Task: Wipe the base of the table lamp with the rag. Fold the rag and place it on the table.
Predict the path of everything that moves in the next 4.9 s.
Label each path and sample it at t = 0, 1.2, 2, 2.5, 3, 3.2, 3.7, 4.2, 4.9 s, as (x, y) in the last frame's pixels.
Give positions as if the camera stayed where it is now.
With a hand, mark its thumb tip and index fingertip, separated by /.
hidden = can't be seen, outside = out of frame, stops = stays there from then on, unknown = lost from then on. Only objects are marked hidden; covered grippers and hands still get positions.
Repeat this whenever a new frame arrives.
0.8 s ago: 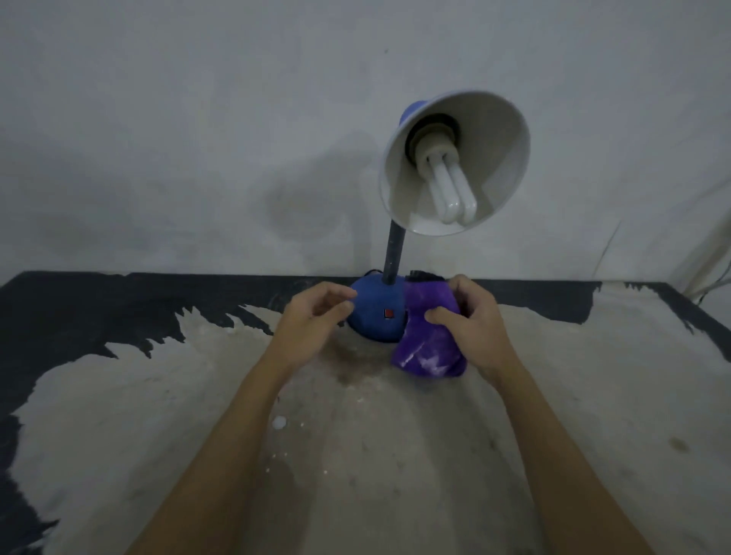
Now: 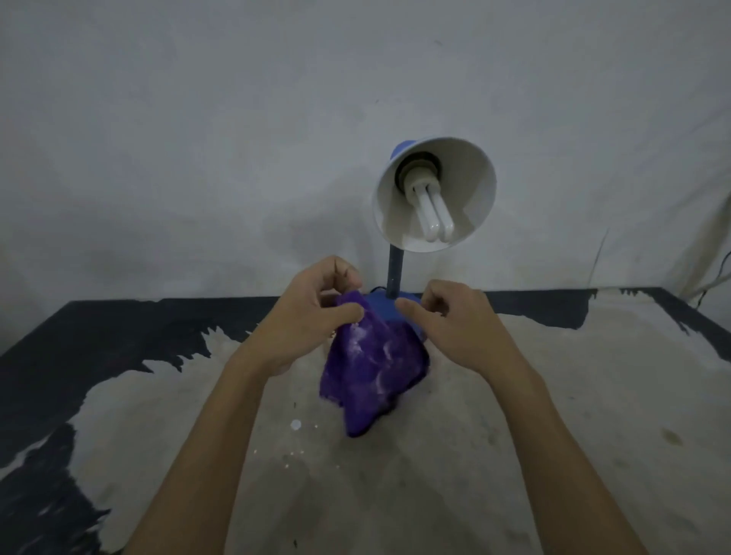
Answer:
purple rag with black trim: (371, 360) (391, 348) (379, 331) (332, 335) (358, 354) (363, 377) (367, 382) (363, 383) (359, 384)
left hand: (360, 312)/(360, 294) (362, 317)/(368, 310) (333, 259)/(351, 261) (262, 226)/(273, 220) (251, 261)/(262, 256) (271, 300)/(281, 298) (314, 396)/(313, 374) (295, 400)/(302, 396) (276, 400)/(282, 393)
right hand: (397, 301)/(425, 320) (436, 309)/(424, 298) (426, 304)/(426, 306) (403, 351)/(405, 351) (428, 313)/(435, 325) (431, 337)/(439, 348) (432, 407)/(435, 389) (434, 427)/(433, 414) (422, 428)/(433, 430)

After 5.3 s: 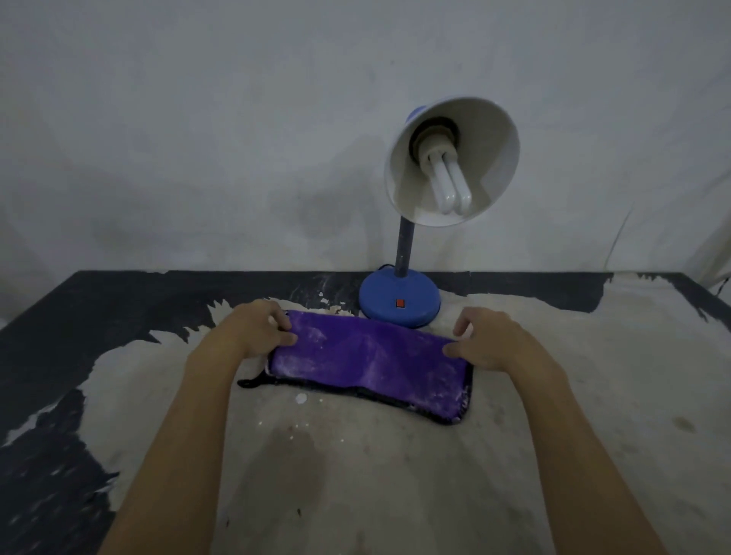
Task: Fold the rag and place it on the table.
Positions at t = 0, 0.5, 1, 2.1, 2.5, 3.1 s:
purple rag with black trim: (369, 363) (370, 363) (356, 372) (316, 347) (323, 342) (511, 362)
left hand: (296, 340)/(287, 335) (281, 336)/(290, 327) (433, 342)/(408, 325) (291, 322)/(278, 312) (304, 307)/(296, 292) (449, 333)/(456, 328)
right hand: (444, 352)/(457, 337) (449, 344)/(463, 347) (397, 306)/(407, 307) (346, 337)/(362, 352) (351, 328)/(360, 327) (518, 305)/(508, 315)

